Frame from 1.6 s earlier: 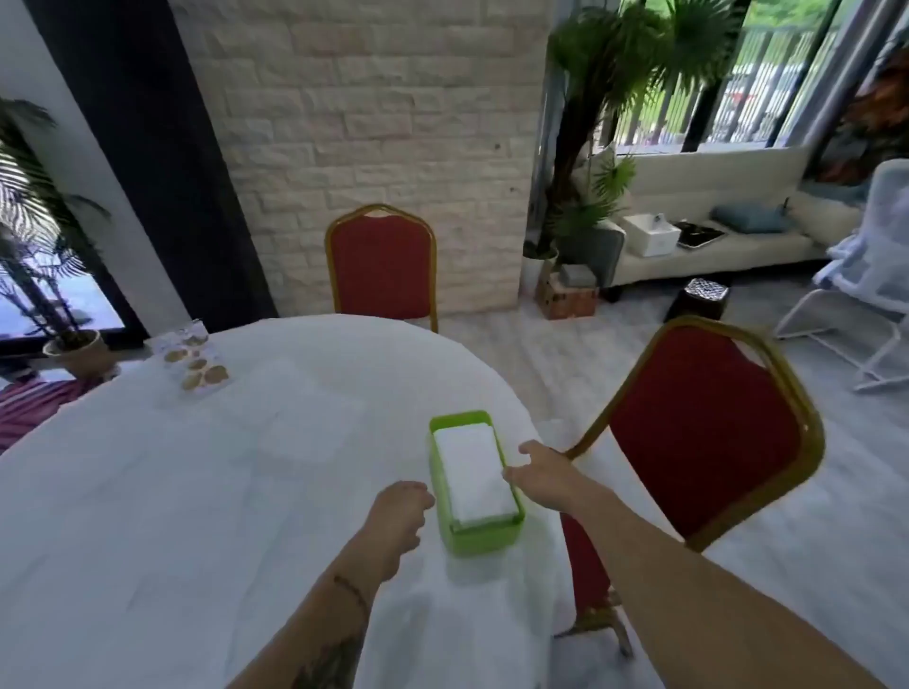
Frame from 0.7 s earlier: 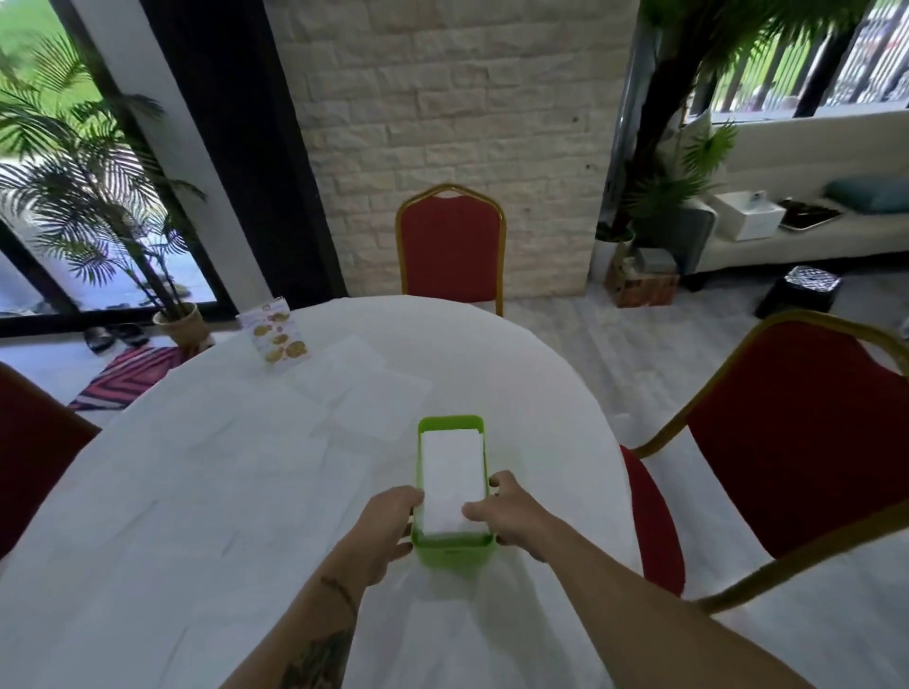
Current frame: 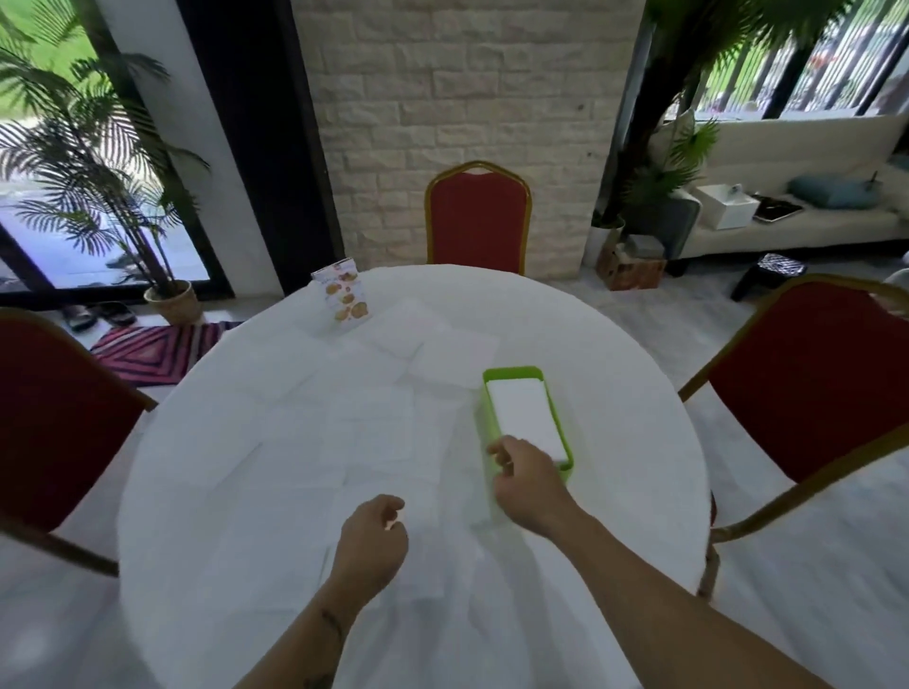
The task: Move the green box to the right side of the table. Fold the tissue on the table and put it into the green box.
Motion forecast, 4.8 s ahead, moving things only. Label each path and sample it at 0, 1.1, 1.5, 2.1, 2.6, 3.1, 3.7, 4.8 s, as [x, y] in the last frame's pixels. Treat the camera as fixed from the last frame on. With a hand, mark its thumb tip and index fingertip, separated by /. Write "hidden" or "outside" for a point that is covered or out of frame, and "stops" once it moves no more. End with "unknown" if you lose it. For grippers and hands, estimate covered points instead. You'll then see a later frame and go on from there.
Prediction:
white tissue: [391, 547] [411, 549] [396, 581] [414, 598] [443, 523] [527, 414] [526, 408] [519, 425]
white tissue: [270, 547] [270, 547] [270, 547] [270, 547] [270, 547] [270, 547] [270, 547] [393, 546]
left hand: [393, 524]/[401, 502] [389, 595]/[375, 552] [340, 605]/[342, 574] [373, 629]/[383, 569] [412, 532]/[414, 495] [487, 459]/[482, 421] [447, 480]/[454, 455] [396, 624]/[401, 560]
right hand: [501, 478]/[488, 453] [464, 534]/[448, 526] [446, 615]/[433, 599] [429, 575]/[427, 580] [470, 508]/[466, 510] [558, 422]/[555, 423] [518, 430]/[504, 412] [445, 564]/[441, 559]

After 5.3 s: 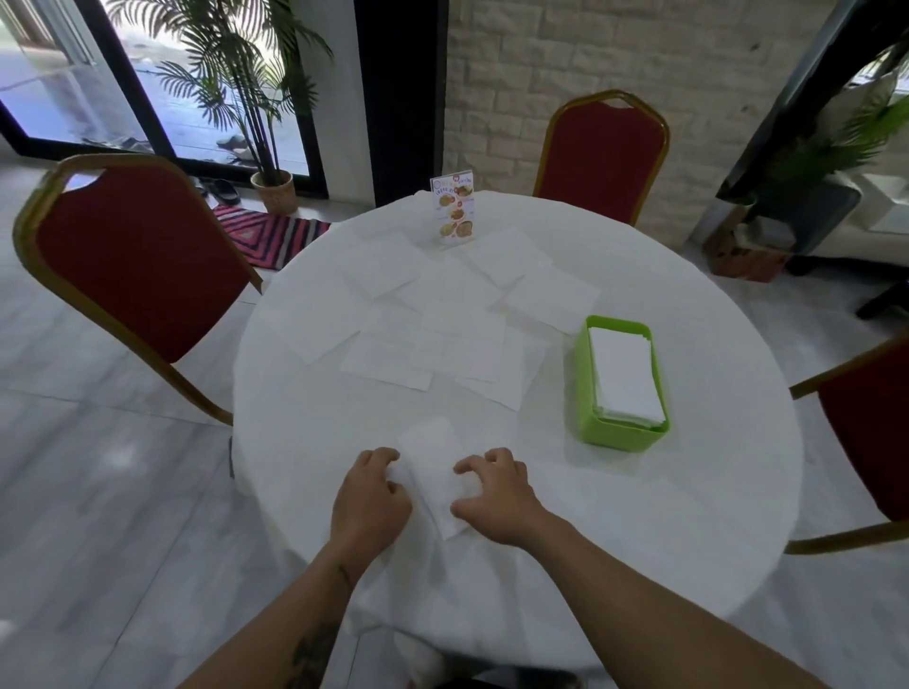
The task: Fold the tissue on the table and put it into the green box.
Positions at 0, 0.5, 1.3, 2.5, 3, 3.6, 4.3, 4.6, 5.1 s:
white tissue: [436, 476] [453, 481] [622, 368] stops
white tissue: [508, 369] [508, 369] [508, 369] [508, 369] [502, 402] [514, 447] [504, 462] [503, 472] [511, 463]
left hand: [389, 483]/[397, 452] [416, 509]/[440, 469] [540, 404]/[558, 383] [472, 416]/[479, 393] [485, 439]/[506, 403] [468, 480]/[499, 454] [463, 487]/[484, 445] [462, 493]/[493, 457] [453, 472]/[468, 433]
right hand: [459, 507]/[457, 471] [482, 480]/[484, 462] [654, 382]/[659, 381] [533, 404]/[523, 383] [539, 454]/[545, 427] [531, 477]/[558, 459] [528, 471]/[526, 462] [529, 468]/[547, 448] [578, 461]/[568, 437]

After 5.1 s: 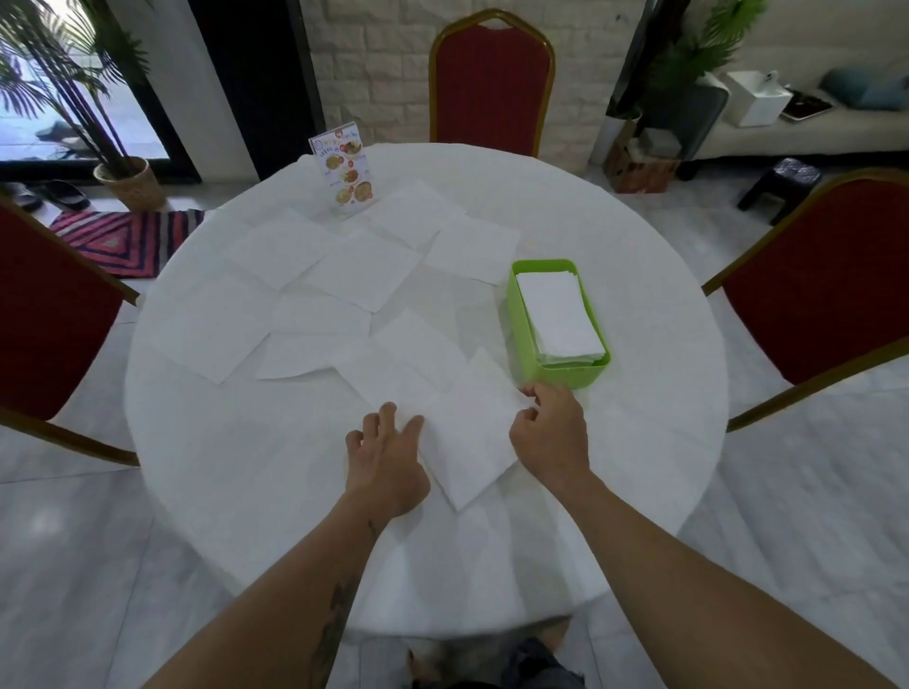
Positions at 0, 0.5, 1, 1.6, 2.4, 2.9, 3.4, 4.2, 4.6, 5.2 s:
white tissue: [469, 430] [442, 463] [442, 459] [443, 457] [561, 312] [558, 313] [558, 300] [560, 312] stops
white tissue: [401, 364] [401, 364] [401, 364] [401, 364] [401, 364] [401, 364] [408, 359] [451, 417] [437, 446] [429, 446]
left hand: [412, 459]/[418, 414] [385, 469]/[392, 435] [415, 488]/[424, 450] [416, 486]/[430, 456] [531, 346]/[532, 317] [532, 341]/[542, 323] [459, 398]/[439, 355] [446, 477]/[466, 445] [391, 461]/[409, 440] [413, 483]/[420, 439]
right hand: [533, 414]/[519, 392] [468, 479]/[457, 460] [477, 463]/[476, 439] [463, 459]/[462, 456] [603, 321]/[589, 321] [587, 309]/[585, 285] [539, 323]/[527, 307] [497, 434]/[496, 416] [475, 460]/[459, 447] [458, 452]/[462, 430]

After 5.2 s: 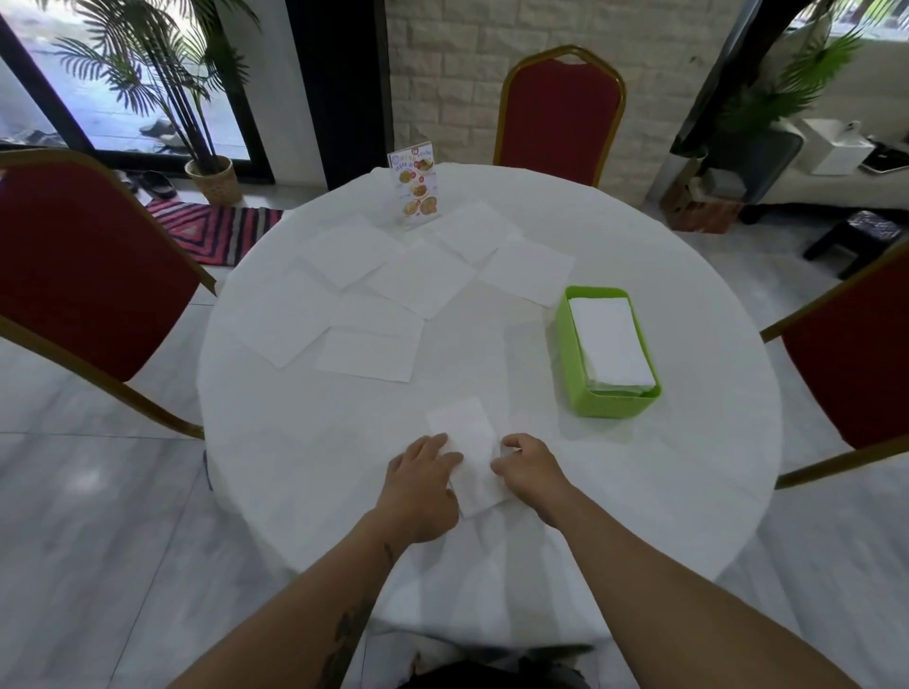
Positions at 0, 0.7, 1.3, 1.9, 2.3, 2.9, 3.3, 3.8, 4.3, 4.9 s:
white tissue: [467, 455] [551, 349] [615, 337] stops
white tissue: [372, 338] [372, 338] [372, 338] [372, 338] [372, 338] [417, 365] [465, 397] [468, 412] [447, 423] [459, 431]
left hand: [450, 487]/[461, 446] [525, 392]/[531, 354] [596, 372]/[591, 343] [566, 359]/[576, 338] [438, 370]/[434, 347] [428, 425]/[432, 383] [453, 452]/[476, 422] [410, 425]/[430, 416] [403, 436]/[417, 407] [411, 432]/[429, 410]
right hand: [497, 464]/[501, 444] [580, 364]/[585, 376] [649, 355]/[640, 338] [621, 338]/[601, 321] [516, 359]/[500, 348] [494, 406]/[494, 380] [521, 424]/[535, 397] [495, 406]/[481, 391] [465, 433]/[469, 401] [476, 417]/[474, 419]

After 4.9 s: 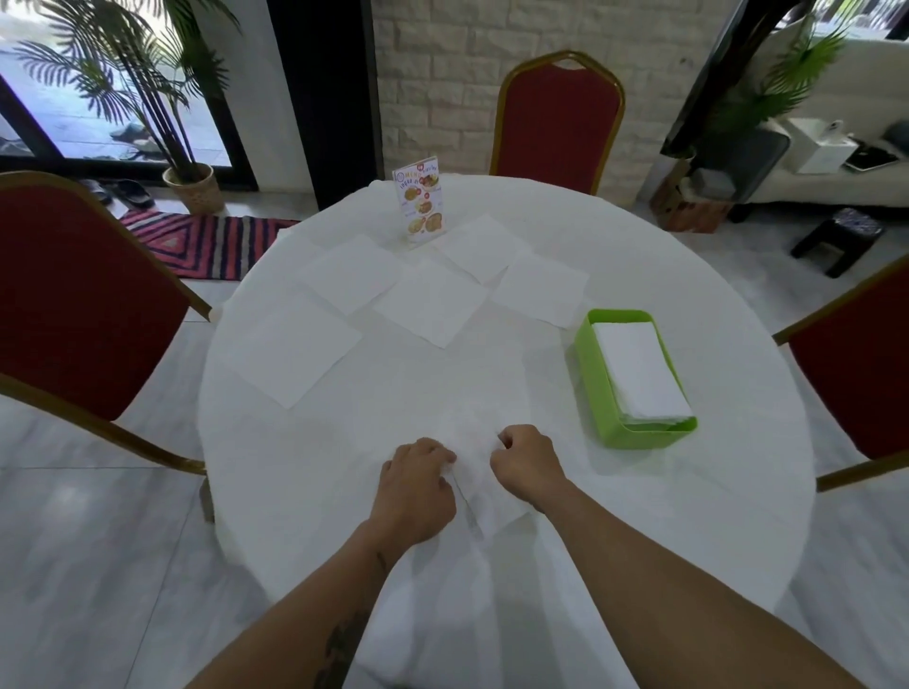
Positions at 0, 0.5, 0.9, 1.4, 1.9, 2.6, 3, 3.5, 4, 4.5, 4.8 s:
white tissue: [486, 472] [597, 372] [634, 368] [634, 364] [642, 370] stops
white tissue: [433, 301] [433, 301] [433, 301] [433, 301] [433, 301] [437, 314] [483, 375] [486, 407] [475, 441] [483, 449] [539, 375]
left hand: [437, 478]/[453, 451] [539, 391]/[557, 374] [600, 394]/[610, 378] [623, 403]/[624, 378] [486, 371]/[493, 353] [448, 374]/[454, 339] [466, 442]/[487, 426] [454, 469]/[480, 452] [435, 478]/[452, 431] [446, 485]/[464, 444] [499, 425]/[508, 387]
right hand: [506, 459]/[504, 461] [642, 362]/[636, 371] [674, 367]/[666, 356] [651, 403]/[651, 390] [549, 372]/[530, 348] [514, 389]/[510, 366] [537, 399]/[552, 374] [529, 418]/[522, 413] [508, 465]/[516, 431] [506, 459]/[510, 455] [564, 374]/[568, 389]

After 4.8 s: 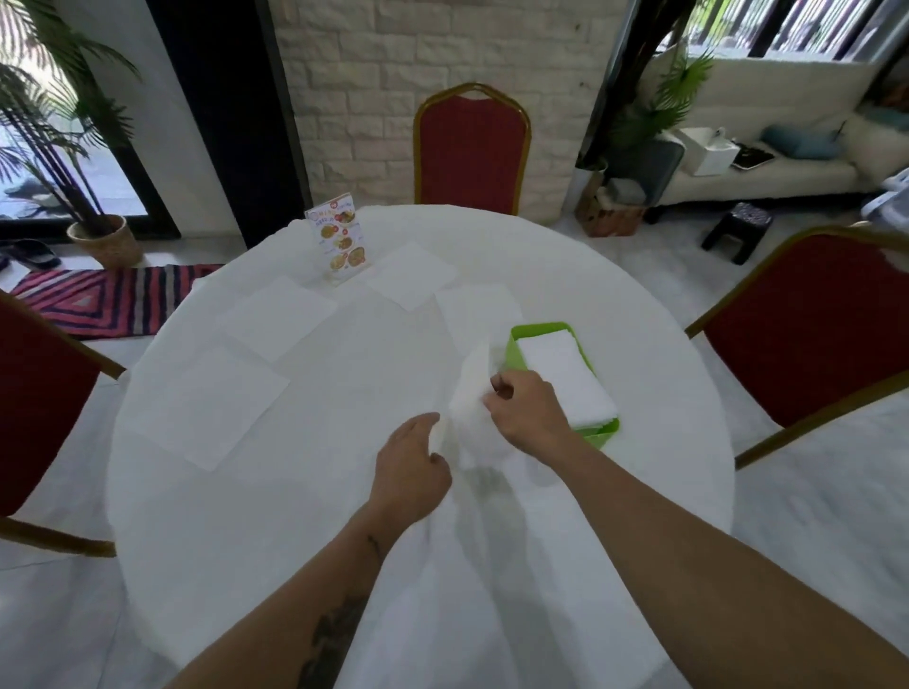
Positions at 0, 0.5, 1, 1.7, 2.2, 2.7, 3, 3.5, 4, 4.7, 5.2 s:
white tissue: [469, 398] [563, 376] [559, 375] [568, 384] stops
left hand: [434, 455]/[439, 415] [534, 419]/[540, 379] [554, 420]/[552, 385] [489, 340]/[493, 319] [474, 355]/[471, 327] [468, 358]/[474, 327] [465, 359]/[463, 324] [462, 358]/[461, 324] [460, 357]/[452, 332] [463, 366]/[469, 327] [460, 369]/[466, 329]
right hand: [489, 395]/[493, 410] [598, 388]/[590, 385] [582, 392]/[579, 369] [566, 298]/[560, 287] [526, 301]/[525, 305] [503, 297]/[500, 288] [506, 293]/[491, 289] [497, 271]/[494, 253] [503, 287]/[493, 279] [507, 314]/[502, 319] [512, 317]/[506, 314]

